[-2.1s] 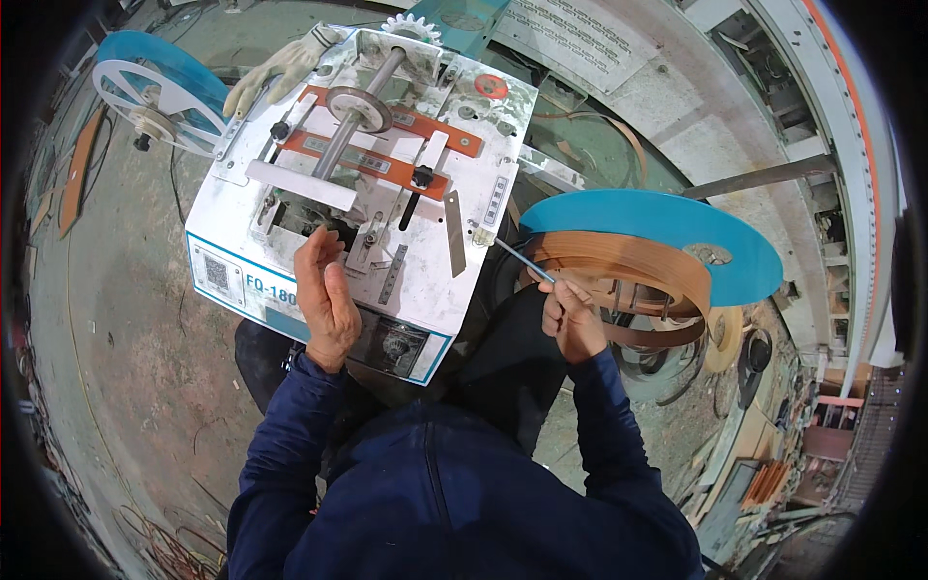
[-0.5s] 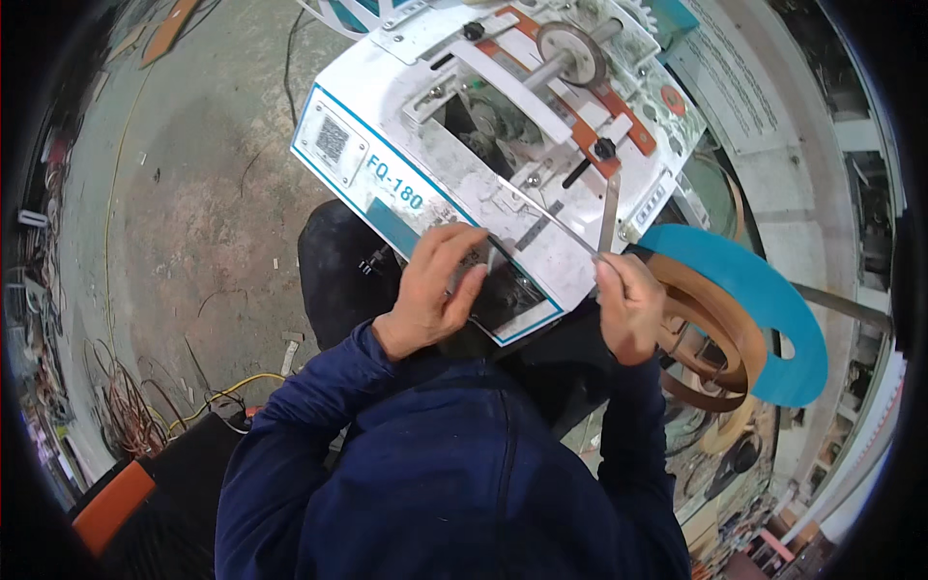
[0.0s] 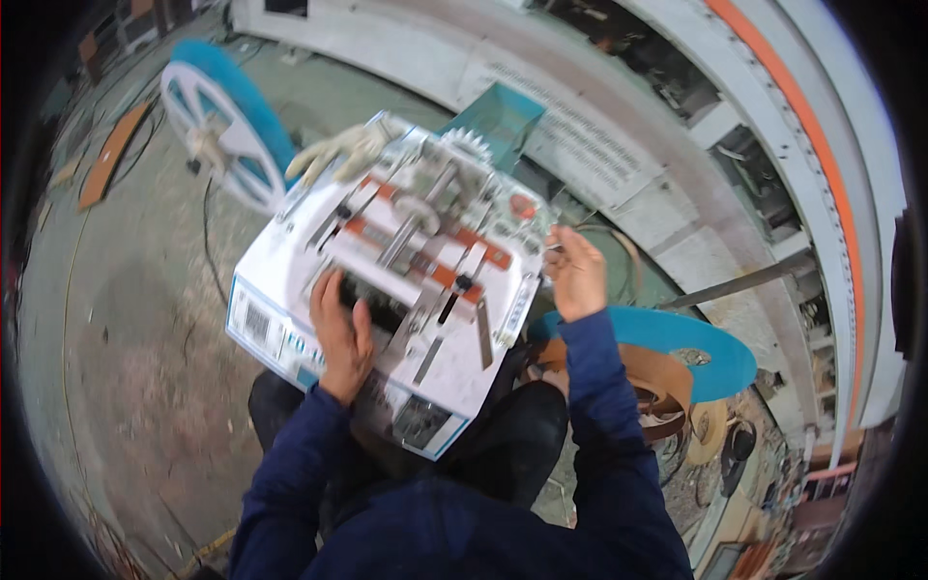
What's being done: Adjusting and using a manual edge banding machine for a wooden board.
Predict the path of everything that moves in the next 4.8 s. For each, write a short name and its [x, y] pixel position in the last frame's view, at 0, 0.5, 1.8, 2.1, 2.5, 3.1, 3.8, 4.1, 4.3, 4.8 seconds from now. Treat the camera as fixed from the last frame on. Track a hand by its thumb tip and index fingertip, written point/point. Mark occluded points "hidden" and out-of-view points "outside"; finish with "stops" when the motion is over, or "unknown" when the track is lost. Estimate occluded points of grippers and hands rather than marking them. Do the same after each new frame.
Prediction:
roll of wood-grain edge banding: [652, 384] [652, 384] [652, 384] [652, 384] [652, 384] [652, 384] [624, 379] [623, 380] [620, 378] [654, 370]
right hand: [566, 230]/[554, 231] [528, 128]/[518, 134] [483, 343]/[497, 334] [482, 346]/[494, 335] [488, 360]/[516, 343] [465, 376]/[485, 358] [663, 417]/[670, 416] [692, 405]/[698, 401] [693, 400]/[699, 386] [610, 378]/[611, 367]

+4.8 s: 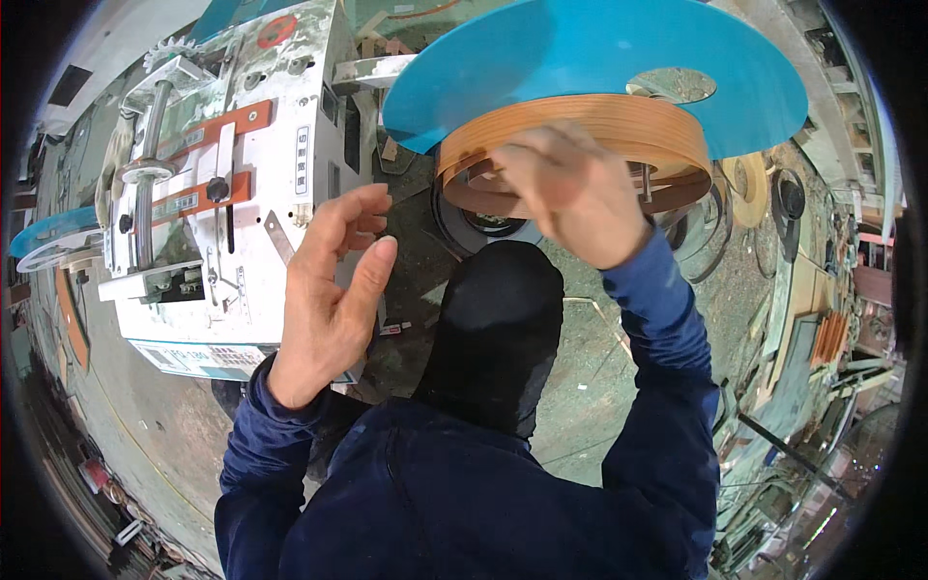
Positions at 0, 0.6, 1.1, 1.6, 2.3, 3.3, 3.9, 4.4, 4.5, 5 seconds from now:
flat steel knife blade: [280, 239] [280, 239] [280, 239] [280, 239] [280, 239] [280, 239] [317, 273] [335, 281] [330, 269] [325, 270]
roll of wood-grain edge banding: [580, 138] [572, 155] [574, 147] [581, 147] [560, 195] [454, 197] [495, 179] [471, 187] [472, 185] [462, 184]
left hand: [383, 240]/[375, 193] [380, 216]/[377, 169] [467, 183]/[464, 135] [477, 168]/[468, 123] [370, 445]/[438, 91] [252, 337]/[223, 273] [289, 319]/[283, 284] [303, 311]/[296, 284] [307, 307]/[298, 281] [309, 305]/[297, 278]
right hand: [520, 176]/[509, 158] [533, 138]/[535, 134] [619, 147]/[606, 120] [706, 168]/[699, 125] [720, 150]/[721, 119] [364, 282]/[326, 276] [344, 287]/[339, 279] [358, 319]/[344, 272] [354, 311]/[338, 257] [358, 324]/[334, 260]

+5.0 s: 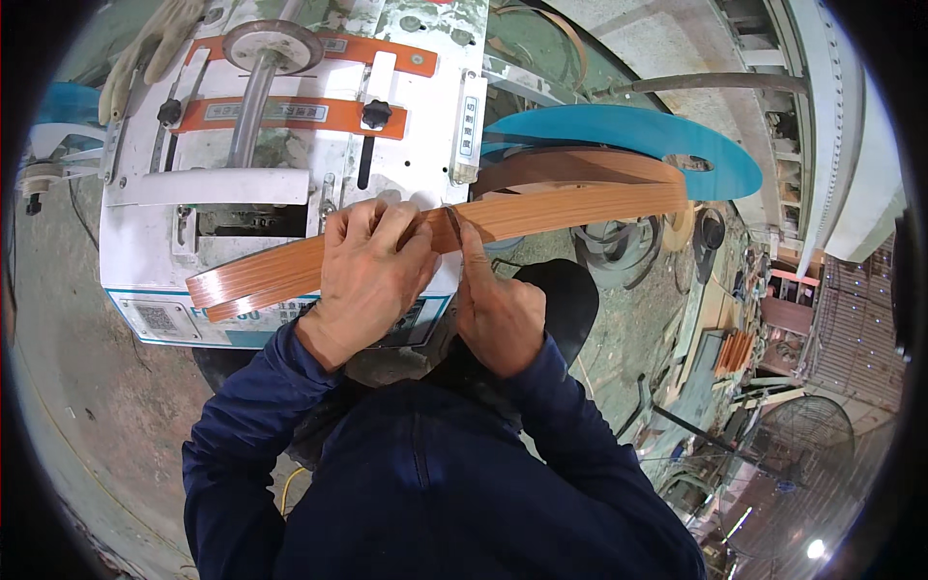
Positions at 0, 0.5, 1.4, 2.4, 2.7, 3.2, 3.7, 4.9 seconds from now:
flat steel knife blade: [454, 229] [488, 270] [679, 102] [650, 66] [724, 156] [764, 230] [469, 252] [518, 267]
roll of wood-grain edge banding: [580, 190] [590, 188] [739, 239] [713, 219] [704, 222] [685, 204] [654, 196] [611, 177]
wood-grain edge banding offcut: hidden hidden [531, 214] [347, 415] [428, 342] stops
left hand: [426, 260]/[426, 231] [425, 251]/[433, 216] [653, 271]/[650, 245] [473, 413]/[468, 322] [568, 183]/[530, 143] [533, 37]/[537, 59] [326, 30]/[340, 62] unknown
right hand: [467, 283]/[471, 221] [501, 317]/[508, 268] [682, 131]/[636, 153] [634, 95]/[646, 108] [614, 159]/[635, 173] [740, 221]/[736, 208] [492, 260]/[487, 244] [609, 192]/[619, 161]

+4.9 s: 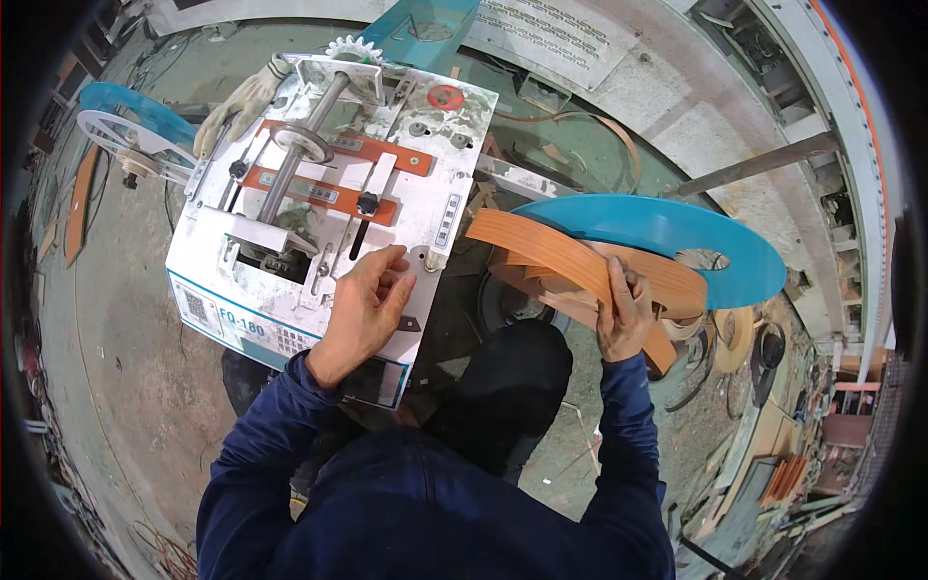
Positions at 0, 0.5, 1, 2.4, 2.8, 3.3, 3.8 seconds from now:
right hand: [610, 295]/[615, 260] [556, 302]/[569, 269] [510, 287]/[529, 246] [508, 279]/[533, 242] [506, 281]/[532, 243] [501, 281]/[526, 242] [509, 280]/[535, 241]

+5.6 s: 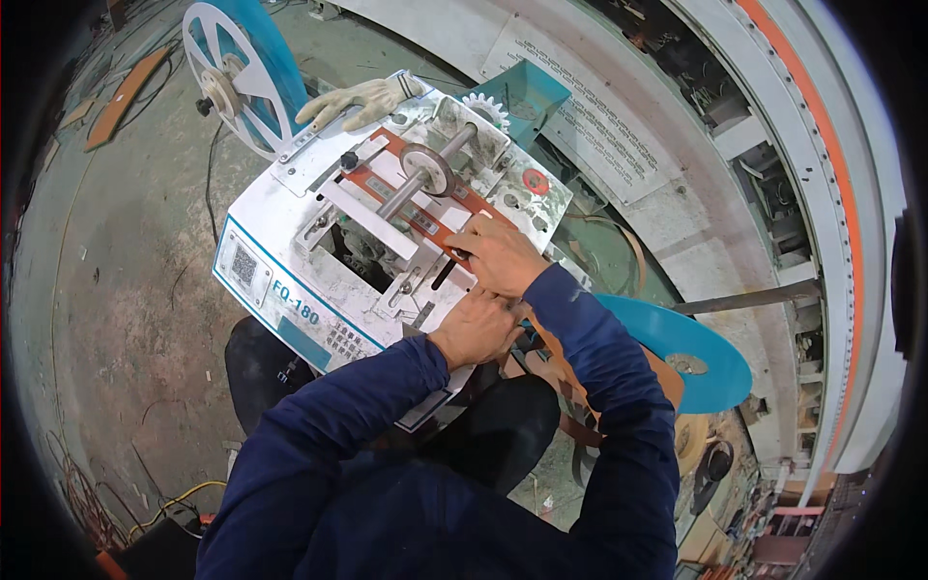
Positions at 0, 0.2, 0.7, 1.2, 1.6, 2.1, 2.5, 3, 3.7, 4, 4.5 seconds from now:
roll of wood-grain edge banding: [660, 380] [659, 380] [567, 349] [640, 377] [547, 349] [543, 362] [536, 376] [631, 377] [621, 366] stops
small white clamp plate: [479, 229] [479, 229] [479, 229] [479, 229] [479, 229] [479, 229] [479, 229] [479, 229] [500, 272] [493, 293] [493, 293]
left hand: [520, 331]/[519, 306] [520, 331]/[523, 302] [516, 327]/[526, 295] [512, 337]/[527, 316] [524, 323]/[533, 304] [520, 323]/[528, 305] [529, 326]/[541, 297] [516, 320]/[523, 301] [494, 295]/[493, 238] [469, 263]/[474, 221] [458, 229]/[463, 222]
right hand: [477, 259]/[454, 237] [490, 260]/[466, 230] [484, 216]/[478, 208] [338, 155]/[370, 158] [355, 170]/[369, 159] [364, 161]/[347, 144] [347, 161]/[342, 147] [553, 304]/[558, 276] [519, 321]/[541, 291] stops

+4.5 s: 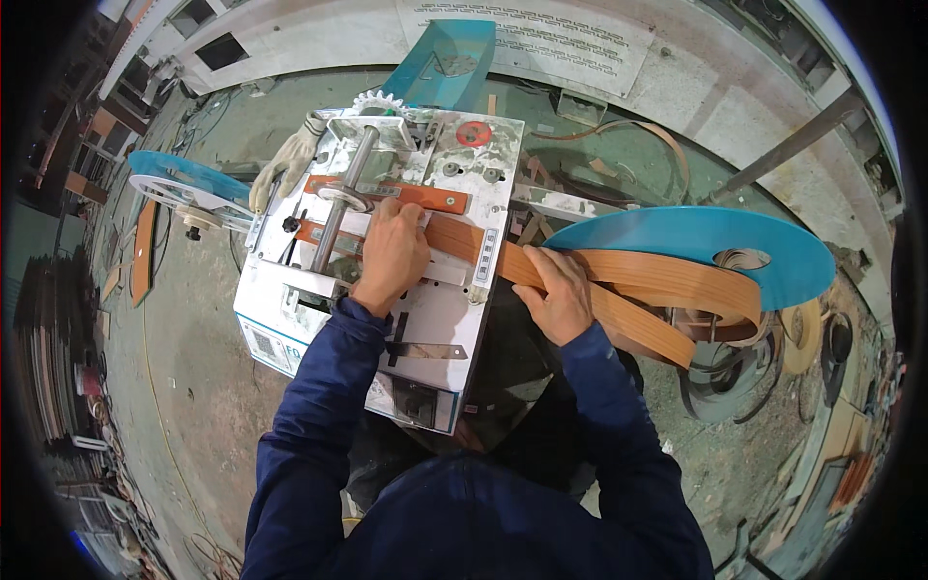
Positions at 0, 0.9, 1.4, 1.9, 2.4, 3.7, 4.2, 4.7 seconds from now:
roll of wood-grain edge banding: [660, 297] [662, 296] [665, 297] [663, 298] [670, 295] [698, 306] [691, 301] [685, 299]
left hand: [414, 226]/[416, 217] [436, 252]/[442, 209] [464, 256]/[472, 230] [421, 236]/[434, 217] [406, 235]/[423, 214] [403, 235]/[423, 201] [403, 240]/[415, 216] [408, 242]/[419, 214]
right hand: [520, 287]/[531, 247] [528, 292]/[544, 253] [523, 288]/[538, 250] [522, 307]/[537, 293] [643, 292]/[630, 290] [768, 351]/[765, 339] [773, 307]/[755, 318] [761, 323]/[737, 329]

